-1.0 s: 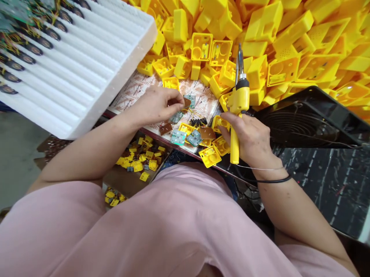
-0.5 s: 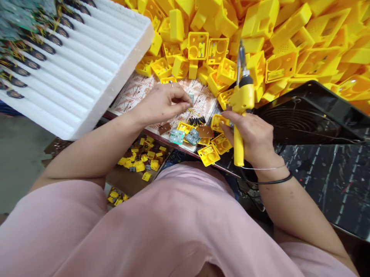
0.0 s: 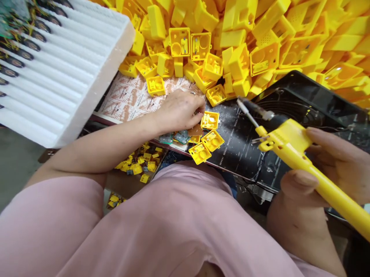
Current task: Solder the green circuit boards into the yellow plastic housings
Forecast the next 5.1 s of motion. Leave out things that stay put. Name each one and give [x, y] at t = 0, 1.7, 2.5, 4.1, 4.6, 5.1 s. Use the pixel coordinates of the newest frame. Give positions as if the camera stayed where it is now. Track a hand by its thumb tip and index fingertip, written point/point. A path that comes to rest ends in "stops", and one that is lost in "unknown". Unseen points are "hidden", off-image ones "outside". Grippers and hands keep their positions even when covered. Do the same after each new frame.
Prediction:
yellow soldering gun: [289, 142] [248, 105] [271, 144] [257, 140] [248, 114] [240, 92]
left hand: [198, 112]/[199, 114] [198, 111]/[200, 114] [200, 121]/[198, 123] [199, 120]/[195, 122] [201, 121]/[196, 123] [166, 85]/[151, 80]
right hand: [289, 166]/[320, 127] [230, 129]/[220, 122] [268, 159]/[280, 130] [256, 155]/[265, 153] unknown

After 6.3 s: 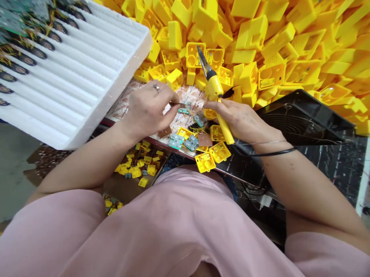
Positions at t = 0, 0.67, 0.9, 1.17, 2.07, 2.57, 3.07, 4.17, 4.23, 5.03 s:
yellow soldering gun: [214, 91] [209, 92] [220, 91] [217, 97] [249, 145] [237, 141] [252, 143] [239, 137] [252, 137] [251, 140]
yellow plastic housing: [210, 113] [207, 116] [211, 117] [209, 120] [215, 121] stops
green circuit board: [176, 103] hidden hidden hidden [201, 132] stops
left hand: [178, 105]/[176, 107] [185, 126]/[187, 118] [182, 121]/[187, 118] [184, 119]/[187, 119] [201, 118]/[199, 119] [203, 118]/[199, 121] [206, 119]/[201, 122] [210, 115]/[206, 116] stops
right hand: [219, 114]/[202, 106] [208, 117]/[197, 108] [208, 121]/[204, 107] [209, 124]/[203, 113] [244, 155]/[257, 147] [236, 153]/[243, 154] [250, 152]/[260, 154] [236, 148]/[248, 149] [240, 148]/[252, 150] [242, 149]/[272, 130]

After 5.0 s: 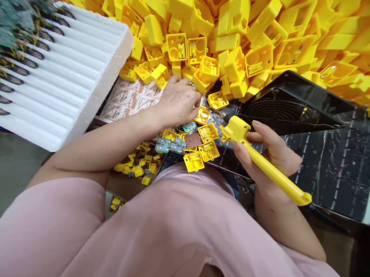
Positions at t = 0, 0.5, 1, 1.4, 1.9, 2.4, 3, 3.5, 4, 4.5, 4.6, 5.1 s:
yellow soldering gun: [236, 131] [243, 124] [235, 101] [227, 105] [222, 80] [195, 67] [180, 75] [181, 73] [196, 97] [213, 125] [211, 124] [215, 123]
yellow plastic housing: [161, 75] [161, 75] [161, 75] [171, 74] [192, 104] [186, 102] [183, 104] [186, 107] [190, 111] stops
green circuit board: [190, 127] [190, 127] [197, 126] [203, 125] [205, 128] stops
green circuit board: [173, 105] [173, 105] [173, 105] [173, 105] [173, 115] hidden hidden hidden hidden hidden hidden hidden
left hand: [197, 107]/[194, 109] [178, 110]/[181, 97] unknown
right hand: [230, 141]/[255, 119] [228, 147]/[257, 122] [211, 127]/[207, 120] [209, 127]/[202, 122] [203, 114]/[197, 103] [188, 101]/[182, 91] [184, 110]/[174, 98] [184, 109]/[175, 95] unknown

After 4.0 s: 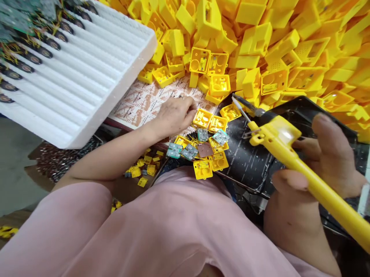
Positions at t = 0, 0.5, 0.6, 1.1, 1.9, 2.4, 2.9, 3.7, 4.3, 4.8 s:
yellow soldering gun: [213, 108] [228, 136] [227, 135] [232, 135] [230, 140] [226, 138] [261, 141] [305, 179] [289, 142] [245, 125]
yellow plastic housing: [203, 169] [203, 169] [203, 169] [203, 169] [203, 169] [203, 169] [203, 169] [170, 168] hidden hidden
yellow plastic housing: [217, 125] [217, 125] [217, 125] [217, 125] [217, 125] [217, 125] [217, 125] [172, 127] hidden hidden
yellow plastic housing: [202, 119] [202, 119] [202, 119] [202, 119] [202, 119] [202, 119] [202, 119] [157, 122] hidden hidden
yellow plastic housing: [230, 112] [230, 112] [230, 112] [230, 112] [230, 112] [230, 112] [230, 112] [230, 112] [230, 112] [229, 137]
yellow plastic housing: hidden hidden hidden hidden hidden hidden hidden hidden [219, 105] [195, 129]
left hand: [191, 112]/[193, 110] [193, 111]/[193, 109] [193, 111]/[193, 108] [193, 111]/[193, 109] [191, 118]/[192, 118] [191, 118]/[191, 118] [191, 119]/[191, 118] [178, 161]/[186, 145] [218, 110]/[223, 98] [185, 121]/[189, 107]

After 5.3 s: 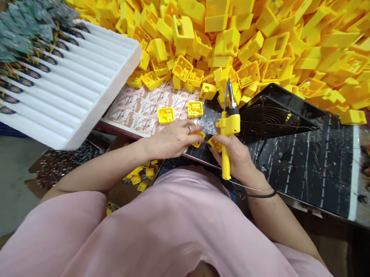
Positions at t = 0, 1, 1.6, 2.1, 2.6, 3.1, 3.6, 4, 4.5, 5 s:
yellow soldering gun: [229, 125] [222, 127] [234, 132] [237, 131] [235, 128] [232, 126] [232, 122] [239, 122] [204, 115] [215, 118]
yellow plastic housing: [216, 144] [216, 146] [220, 148] [218, 144] hidden hidden hidden [220, 144] [231, 145] [231, 145]
yellow plastic housing: [198, 139] [206, 142] [206, 142] [206, 142] [206, 142] [206, 142] [206, 142] [208, 141] hidden hidden
yellow plastic housing: [166, 115] [184, 136] [192, 133] [192, 133] [192, 133] [192, 133] [192, 133] [192, 133] [194, 137] [201, 138]
green circuit board: hidden hidden hidden hidden hidden hidden [164, 70] [167, 99] stops
green circuit board: hidden hidden hidden hidden hidden hidden [158, 83] [163, 113] stops
green circuit board: hidden hidden hidden hidden hidden hidden [147, 91] [164, 128] stops
left hand: [191, 141]/[203, 141] [184, 138]/[188, 128] [102, 58]/[112, 50] [100, 17]/[84, 14] [91, 39]/[71, 16] outside [158, 80]/[169, 75] [149, 116]/[152, 114] [170, 122]/[169, 118] [167, 105]/[173, 100]
right hand: [212, 146]/[210, 137] [210, 149]/[208, 134] [214, 146]/[215, 134] [222, 143]/[220, 132] [222, 140]/[220, 128] [218, 140]/[216, 134] [218, 138]/[214, 132] [211, 145]/[217, 130] [192, 140]/[190, 128] [198, 143]/[199, 129]

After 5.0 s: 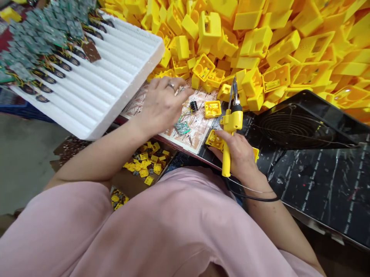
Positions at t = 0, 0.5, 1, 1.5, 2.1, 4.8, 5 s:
yellow soldering gun: [232, 122] [235, 123] [248, 142] [263, 166] [234, 169] [275, 128] [242, 105]
left hand: [184, 104]/[190, 99] [188, 116]/[186, 118] [193, 131]/[192, 134] [199, 137]/[196, 140] [199, 138]/[196, 141] [203, 134]/[200, 135] [203, 130]/[200, 127]

